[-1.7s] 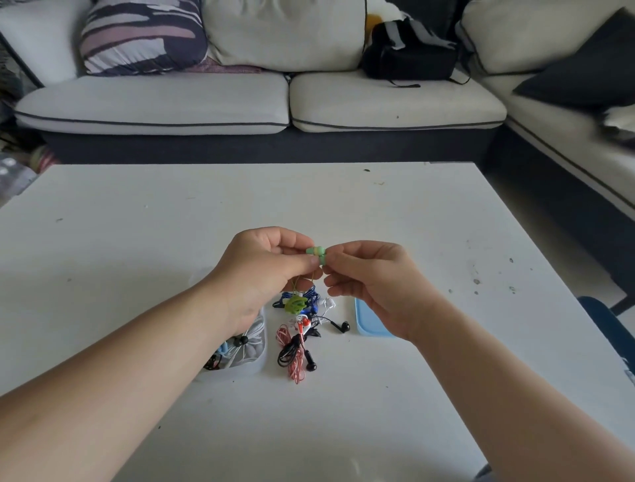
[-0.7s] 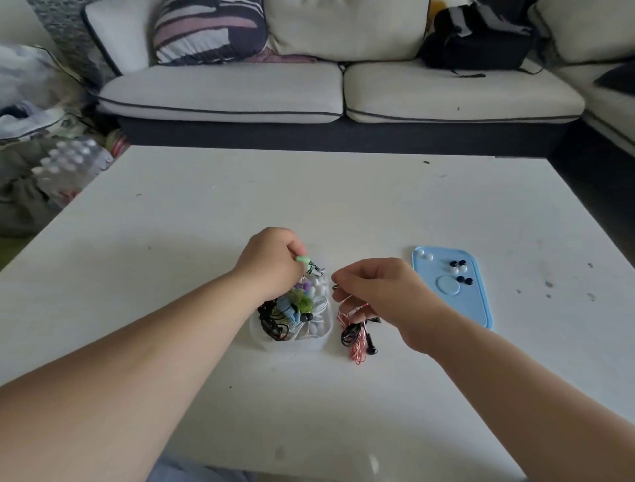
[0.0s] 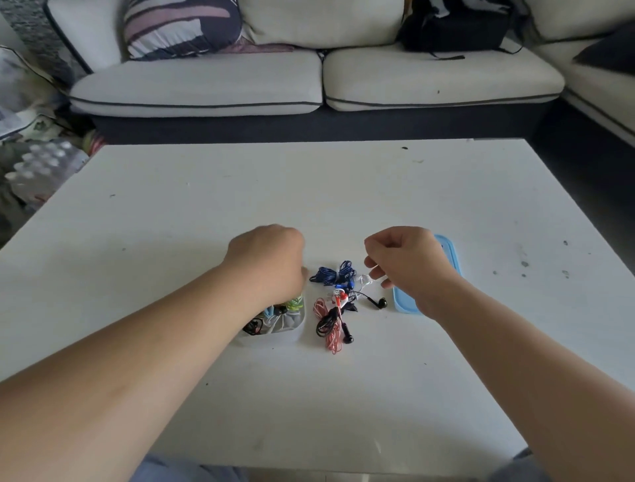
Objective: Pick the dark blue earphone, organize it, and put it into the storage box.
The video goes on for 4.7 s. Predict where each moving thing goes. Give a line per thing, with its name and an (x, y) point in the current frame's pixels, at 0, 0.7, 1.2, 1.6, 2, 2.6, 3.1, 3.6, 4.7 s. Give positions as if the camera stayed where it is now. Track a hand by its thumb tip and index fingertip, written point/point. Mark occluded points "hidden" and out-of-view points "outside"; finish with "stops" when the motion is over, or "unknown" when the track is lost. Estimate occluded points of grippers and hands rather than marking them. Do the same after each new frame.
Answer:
green earphone: (294, 303) (306, 295) (306, 295) (306, 295) (306, 295) (306, 295) (306, 295) (306, 295) hidden
dark blue earphone: (334, 276) (334, 276) (345, 275) (345, 236) (353, 237) (340, 229) (359, 248) (362, 255) (403, 254)
left hand: (301, 262)/(290, 263) (327, 259)/(341, 260) (328, 267)/(337, 265) (358, 234)/(367, 214) (361, 222)/(366, 211) (349, 228)/(358, 219) (380, 238)/(391, 242) (383, 248)/(391, 246) (421, 230)/(429, 228)
right hand: (377, 245)/(367, 252) (385, 270)/(377, 278) (389, 274)/(381, 282) (374, 277)/(366, 243) (374, 275)/(359, 265) (391, 250)/(389, 239) (388, 262)/(387, 237) (390, 267)/(382, 246) (453, 233)/(452, 236)

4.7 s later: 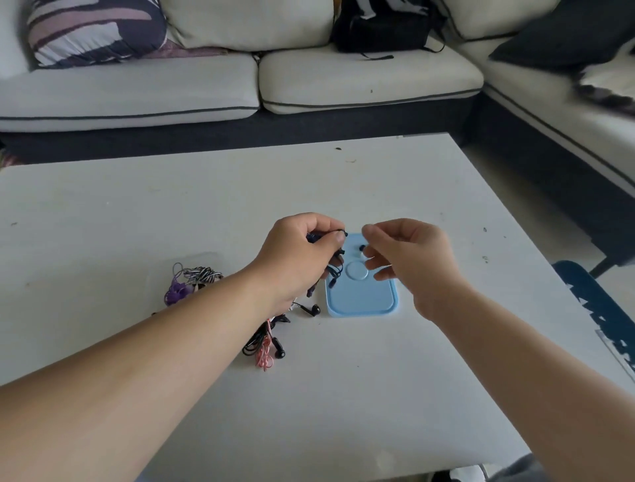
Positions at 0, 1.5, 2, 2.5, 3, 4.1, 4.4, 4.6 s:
black ear tip: (363, 247) (339, 232) (340, 233) (344, 236) (348, 234) (338, 228) stops
left hand: (336, 234)/(344, 231) (326, 231)/(332, 227) (326, 232)/(334, 229) (333, 232)/(340, 230) (335, 231)/(343, 234) (325, 228)/(330, 227) stops
right hand: (368, 234)/(369, 237) (347, 244)/(341, 234) (348, 240)/(337, 237) (350, 244)/(343, 241) (352, 241)/(348, 243) (345, 238)/(342, 233) stops

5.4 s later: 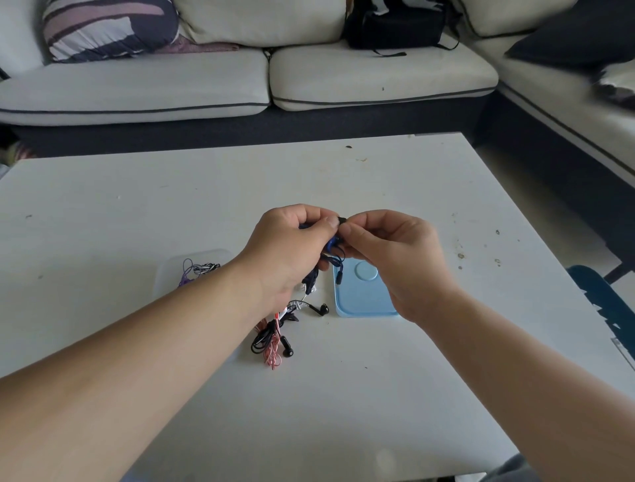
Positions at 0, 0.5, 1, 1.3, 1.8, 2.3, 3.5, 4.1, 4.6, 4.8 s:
dark blue earphone: (322, 255) (323, 257) (322, 262) (314, 260) (311, 268) (310, 273) (311, 282) (319, 261) (325, 253) (327, 250)
black ear tip: (342, 221) (345, 221) (348, 229) (336, 225) (322, 223) (328, 242) hidden hidden hidden hidden
left hand: (332, 221)/(338, 222) (336, 222)/(341, 223) (338, 228)/(343, 226) (329, 225)/(333, 223) (312, 226)/(329, 216) (325, 238)/(343, 238) (335, 249)/(336, 247) (332, 229)/(335, 226) (330, 226)/(335, 226) (328, 223)/(334, 225)
right hand: (346, 232)/(346, 234) (354, 226)/(350, 232) (355, 234)/(344, 240) (347, 241)/(342, 252) (345, 242)/(347, 242) (352, 240)/(354, 240) (390, 263)/(385, 269) (348, 232)/(343, 237) (347, 230)/(336, 239) (347, 229)/(337, 238)

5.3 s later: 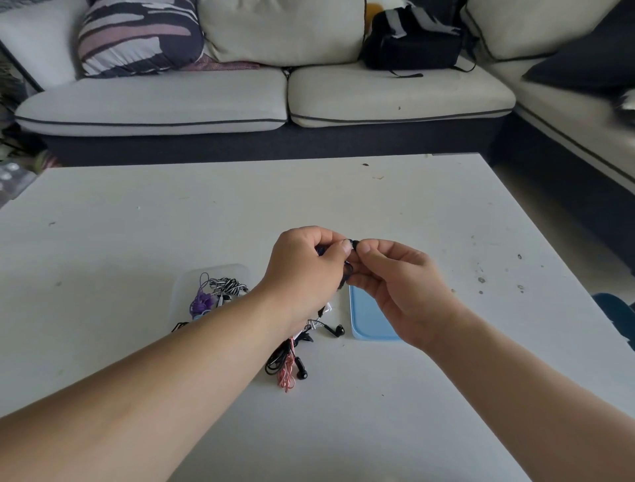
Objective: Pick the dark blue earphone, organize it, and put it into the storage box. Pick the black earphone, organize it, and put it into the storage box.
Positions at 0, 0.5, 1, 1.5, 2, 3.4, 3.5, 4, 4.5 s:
dark blue earphone: (344, 268) (342, 270) (334, 283) (279, 305) (195, 330) hidden hidden (223, 363) (223, 363)
black earphone: (281, 357) (281, 357) (281, 357) (281, 357) (281, 357) (281, 357) (281, 357) (293, 327) (291, 290)
red and white earphone: (286, 365) (286, 365) (286, 365) (286, 365) (286, 365) (286, 365) (286, 365) (297, 347) (291, 333)
white earphone: (326, 310) (326, 310) (326, 310) (326, 310) (326, 310) (326, 310) (326, 310) (315, 316) (308, 321)
black ear tip: (355, 244) (352, 238) (357, 244) (318, 257) hidden hidden hidden hidden hidden
left hand: (343, 241)/(350, 244) (341, 233)/(349, 239) (347, 246)/(355, 248) (307, 261)/(312, 262) (220, 338)/(214, 332) (291, 328)/(297, 312) (298, 332)/(304, 311) (295, 313)/(309, 292) (300, 283)/(305, 276)
right hand: (361, 250)/(351, 256) (358, 248)/(354, 249) (362, 252)/(356, 251) (326, 265)/(323, 266) (252, 310)/(245, 312) (332, 302)/(323, 308) (345, 302)/(331, 305) (340, 318)/(329, 314) (304, 312)/(295, 312)

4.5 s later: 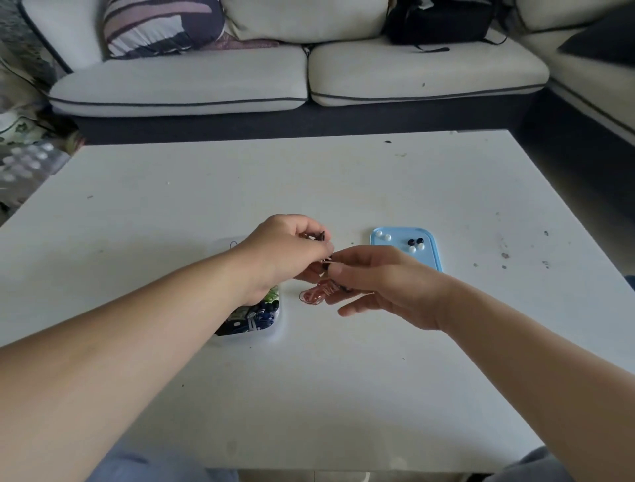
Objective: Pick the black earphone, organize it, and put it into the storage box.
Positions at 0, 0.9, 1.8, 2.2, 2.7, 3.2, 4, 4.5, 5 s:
black earphone: (319, 253) (326, 258) (317, 227) (320, 235) (331, 264) (351, 272) (350, 276) (350, 280) (364, 281)
red and white earphone: (320, 291) (358, 296) (344, 304) stops
white earphone: (333, 288) (320, 297) stops
left hand: (328, 248)/(332, 242) (337, 268)/(338, 241) (325, 213)/(326, 243) (334, 194)/(335, 239) (327, 247)/(327, 231) (340, 251)/(373, 243) (344, 228)/(346, 224) (368, 214)/(360, 218) (382, 221)/(393, 214)
right hand: (332, 274)/(322, 276) (341, 277)/(341, 279) (330, 288)/(336, 259) (341, 251)/(322, 254) (353, 250)/(337, 253) (365, 251)/(351, 262) (377, 243)/(363, 226) (373, 250)/(365, 245) (444, 233)/(442, 236)

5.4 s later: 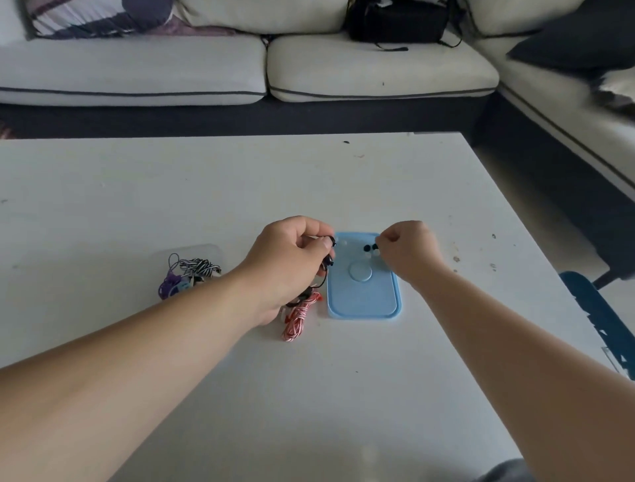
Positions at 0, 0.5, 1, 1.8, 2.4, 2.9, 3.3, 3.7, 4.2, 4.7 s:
black earphone: (308, 292) (304, 289) (290, 274) (294, 280) (298, 287) (300, 286) (301, 287) (304, 287) (299, 282) (304, 286)
black ear tip: (375, 246) (357, 241) (327, 233) (332, 227) (335, 227) (339, 226) (339, 227) (339, 229) (333, 226) (334, 226)
left hand: (322, 239)/(333, 235) (317, 235)/(327, 229) (307, 215)/(317, 206) (315, 221)/(323, 217) (319, 224)/(327, 221) (324, 223)/(332, 221) (325, 226)/(333, 224) (327, 225)/(332, 220) (316, 225)/(323, 213) (322, 229)/(327, 219)
right hand: (388, 242)/(386, 252) (390, 240)/(383, 246) (335, 243)/(329, 231) (343, 235)/(336, 227) (344, 236)/(339, 227) (345, 235)/(340, 224) (348, 234)/(341, 227) (348, 238)/(343, 233) (344, 236)/(336, 238) (340, 239)/(338, 240)

